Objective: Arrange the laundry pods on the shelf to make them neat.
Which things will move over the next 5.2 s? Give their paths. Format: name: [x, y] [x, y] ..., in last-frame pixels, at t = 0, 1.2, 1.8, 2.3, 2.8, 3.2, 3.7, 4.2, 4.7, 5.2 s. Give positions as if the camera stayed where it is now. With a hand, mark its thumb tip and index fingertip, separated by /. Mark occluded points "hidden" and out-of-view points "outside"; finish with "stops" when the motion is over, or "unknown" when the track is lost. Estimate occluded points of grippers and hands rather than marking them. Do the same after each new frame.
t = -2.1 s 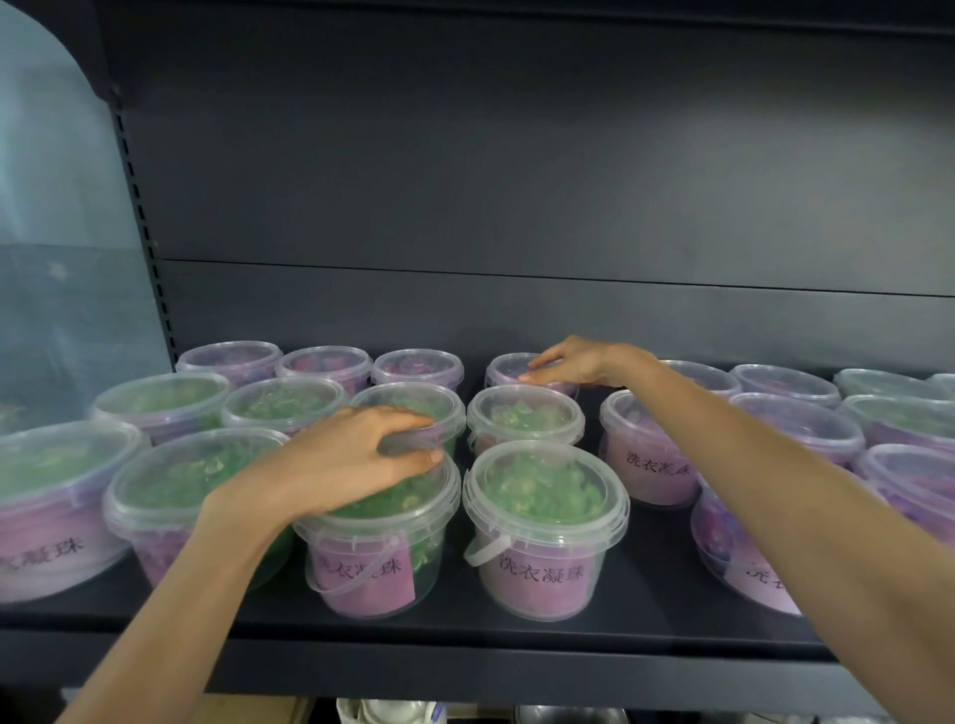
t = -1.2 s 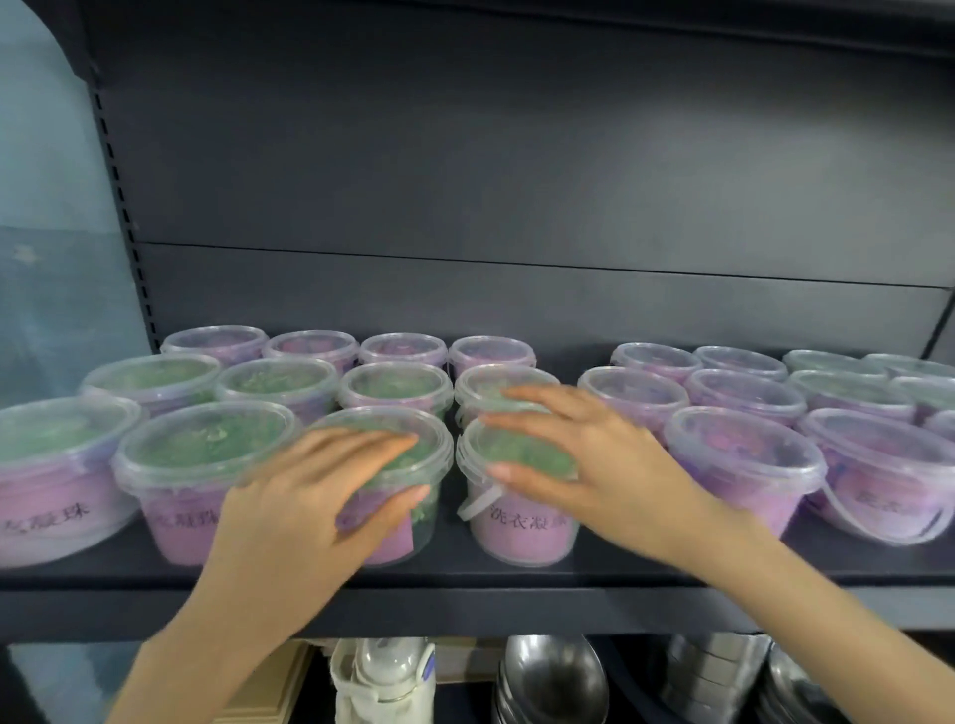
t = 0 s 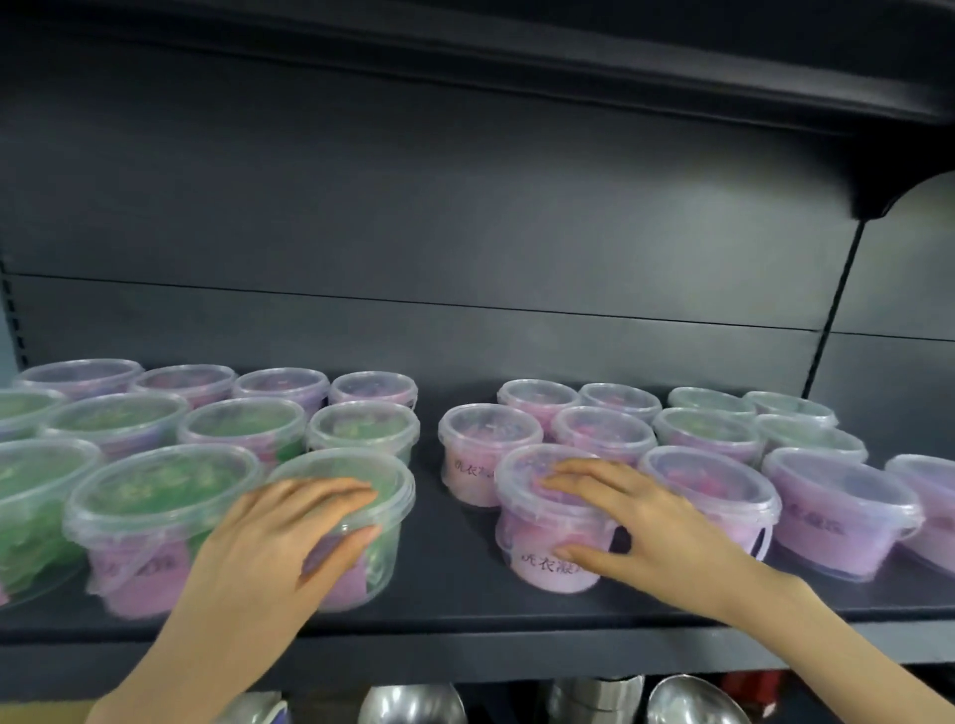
tub of pink and blue laundry pods: [555, 515] [493, 526] [491, 520] [484, 520] [484, 520] [484, 520] [484, 520] [477, 524] [494, 519] [494, 519]
tub of pink and blue laundry pods: [486, 451] [484, 434] [466, 432] stops
tub of pink laundry pods: [537, 397] [537, 397] [537, 397] [530, 412] [495, 402] [456, 395] stops
left hand: [375, 523]/[376, 507] [495, 530]/[496, 517] [498, 528]/[499, 518] [421, 489]/[413, 433] [408, 488]/[412, 437] [408, 488]/[413, 434] [378, 498]/[387, 465] [369, 524]/[378, 492] [422, 518]/[426, 476] [575, 523]/[547, 504]
right hand: [554, 555]/[533, 478] [474, 436]/[471, 420] [455, 434]/[449, 421] [523, 393]/[532, 386] [472, 398]/[480, 391] [434, 396]/[445, 390] [430, 396]/[427, 393] [470, 557]/[455, 496] [479, 568]/[464, 492] [719, 520]/[681, 465]

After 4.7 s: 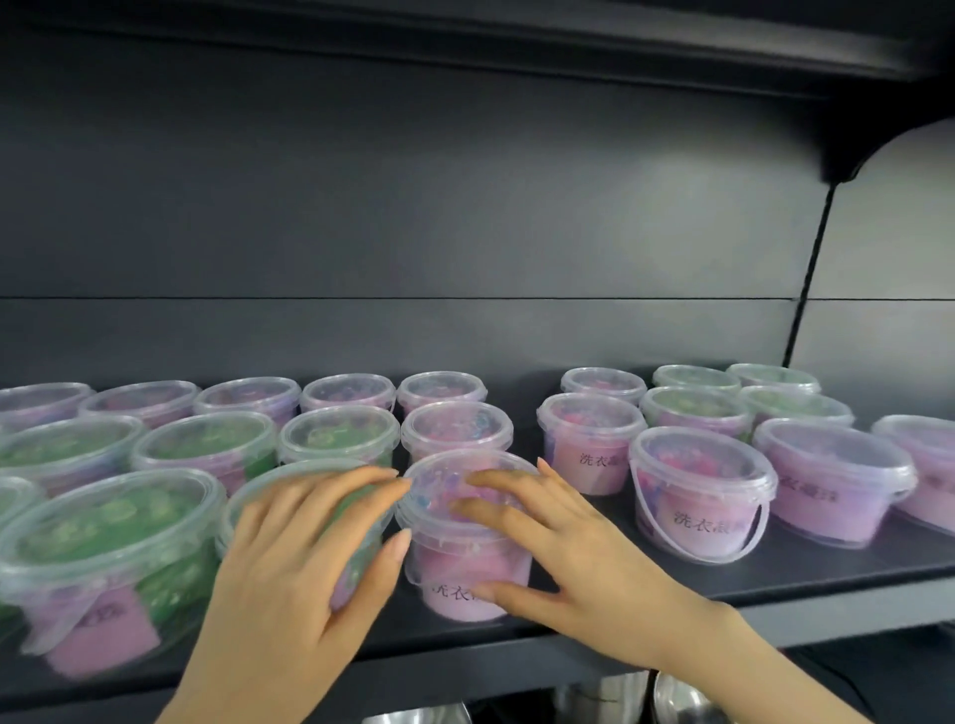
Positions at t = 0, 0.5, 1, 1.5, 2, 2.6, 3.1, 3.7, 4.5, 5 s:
pink pod tub with hanging handle: [701, 493] [724, 490] [720, 492] [635, 521] [642, 522] [639, 519] [633, 520] [633, 520] [636, 519] [617, 513]
tub of pink laundry pods: [591, 442] [591, 442] [591, 442] [591, 442] [590, 423] [562, 428] stops
tub of pink and purple laundry pods: [603, 385] [603, 385] [603, 385] [603, 385] [603, 385] [603, 385] [599, 399] [537, 388] [529, 386] [529, 386]
left hand: [403, 532]/[405, 484] [569, 521]/[539, 501] [565, 523]/[520, 500] [541, 531]/[518, 498] [643, 541]/[608, 504] [651, 543]/[619, 518] [578, 484]/[534, 426] [532, 468]/[519, 425] [517, 525]/[509, 482] [525, 516]/[514, 491]
right hand: [471, 579]/[448, 498] [718, 501]/[674, 447] [723, 528]/[689, 452] [661, 559]/[615, 489] [595, 420]/[575, 407] [568, 429]/[544, 419] [597, 392]/[600, 378] [539, 396]/[533, 386] [657, 509]/[618, 483] [635, 532]/[608, 485]

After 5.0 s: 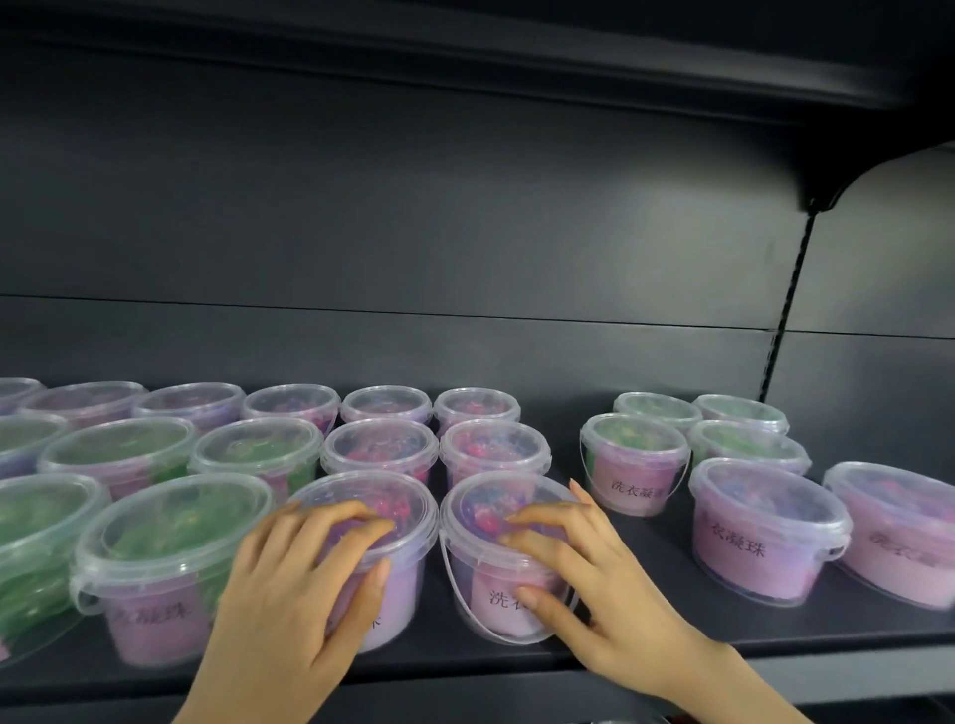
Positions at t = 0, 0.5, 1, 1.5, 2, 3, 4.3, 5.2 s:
pink pod tub with hanging handle: [507, 552] [559, 548] stops
tub of pink and blue laundry pods: [766, 530] [766, 530] [757, 529] [703, 538] [678, 552] stops
tub of green laundry pods: [634, 463] [634, 463] [634, 463] [634, 463] [634, 463] [602, 452] stops
tub of green laundry pods: [657, 409] [657, 409] [657, 409] [657, 409] [657, 409] [657, 409] [607, 412] [567, 408]
left hand: [381, 553]/[391, 523] [581, 548]/[574, 507] [596, 553]/[572, 522] [592, 557]/[573, 524] [600, 545]/[575, 520] [559, 549]/[547, 524] [566, 546]/[552, 519] [568, 550]/[555, 518]
right hand: [517, 576]/[497, 523] [638, 571]/[617, 483] [752, 555]/[723, 497] [722, 583]/[696, 511] [713, 569]/[669, 517] [605, 458]/[586, 439] [609, 408]/[610, 402] [571, 398]/[562, 396]

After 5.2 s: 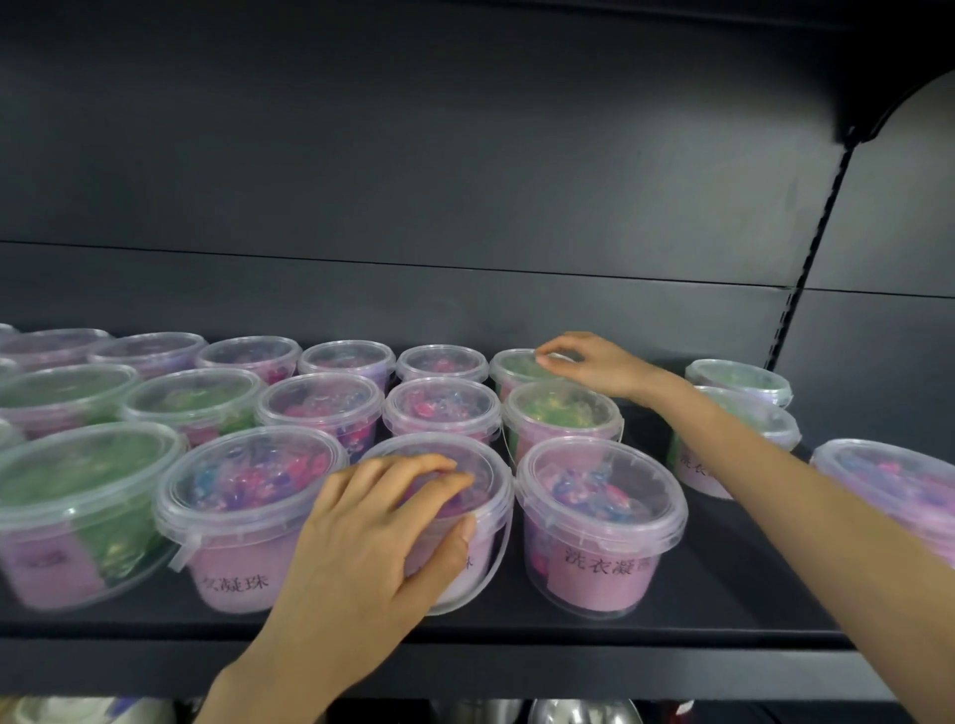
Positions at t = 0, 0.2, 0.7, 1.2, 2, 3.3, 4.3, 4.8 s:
tub of green laundry pods: [731, 443] [731, 443] [731, 443] [734, 447] [680, 443] [704, 436] [720, 458] [719, 467]
tub of green laundry pods: [737, 382] [737, 382] [737, 382] [737, 382] [737, 382] [663, 376] [636, 378] [636, 378]
left hand: [467, 522]/[471, 487] [475, 516]/[485, 473] [478, 494]/[475, 480] [629, 542]/[608, 498] [651, 542]/[627, 504] [616, 533]/[586, 500] [665, 557]/[644, 511] [661, 555]/[643, 508]
right hand: [534, 358]/[529, 356] [583, 413]/[555, 415] [593, 527]/[567, 488] [687, 412]/[678, 386] [645, 444]/[626, 398] [645, 378]/[657, 374] [696, 482]/[665, 421] [671, 453]/[648, 402]

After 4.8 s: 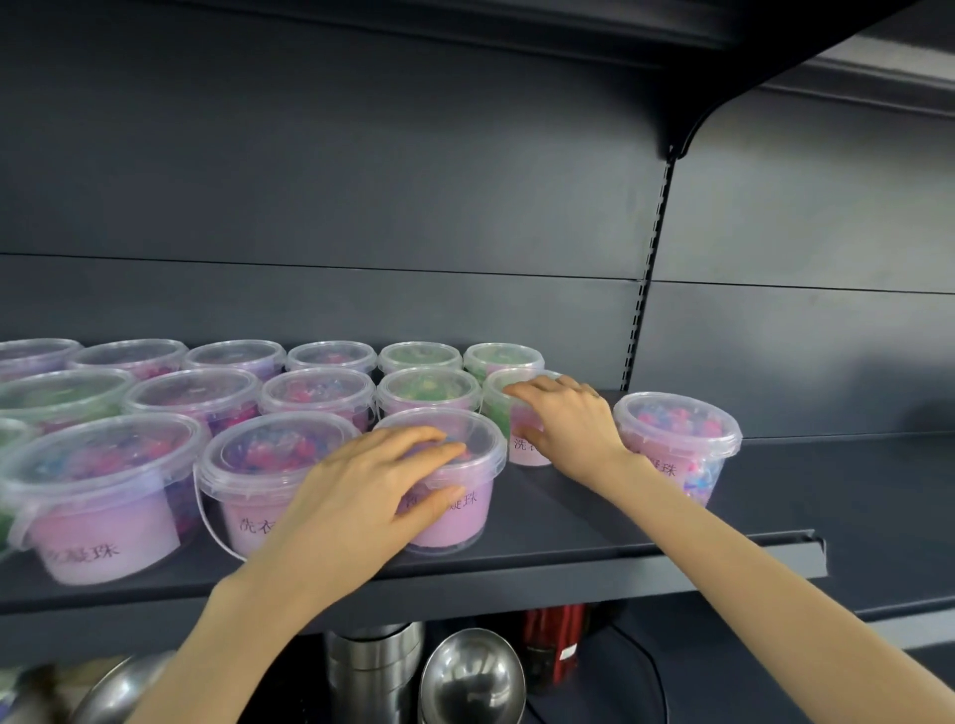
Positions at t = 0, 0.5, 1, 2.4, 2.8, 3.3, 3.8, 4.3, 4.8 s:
tub of pink and blue laundry pods: [676, 443] [676, 443] [658, 466] [563, 476] [565, 473] stops
left hand: [460, 484]/[464, 455] [461, 489]/[465, 451] [460, 487]/[480, 460] [334, 517]/[320, 450] [316, 511]/[320, 445] [262, 505]/[250, 446] [241, 528]/[206, 447] outside outside
right hand: [520, 419]/[502, 377] [577, 414]/[585, 366] [643, 484]/[635, 422] [516, 509]/[590, 414] [535, 501]/[588, 419] [405, 513]/[420, 430] [400, 507]/[419, 434] [188, 485]/[231, 419] [123, 492]/[231, 454]

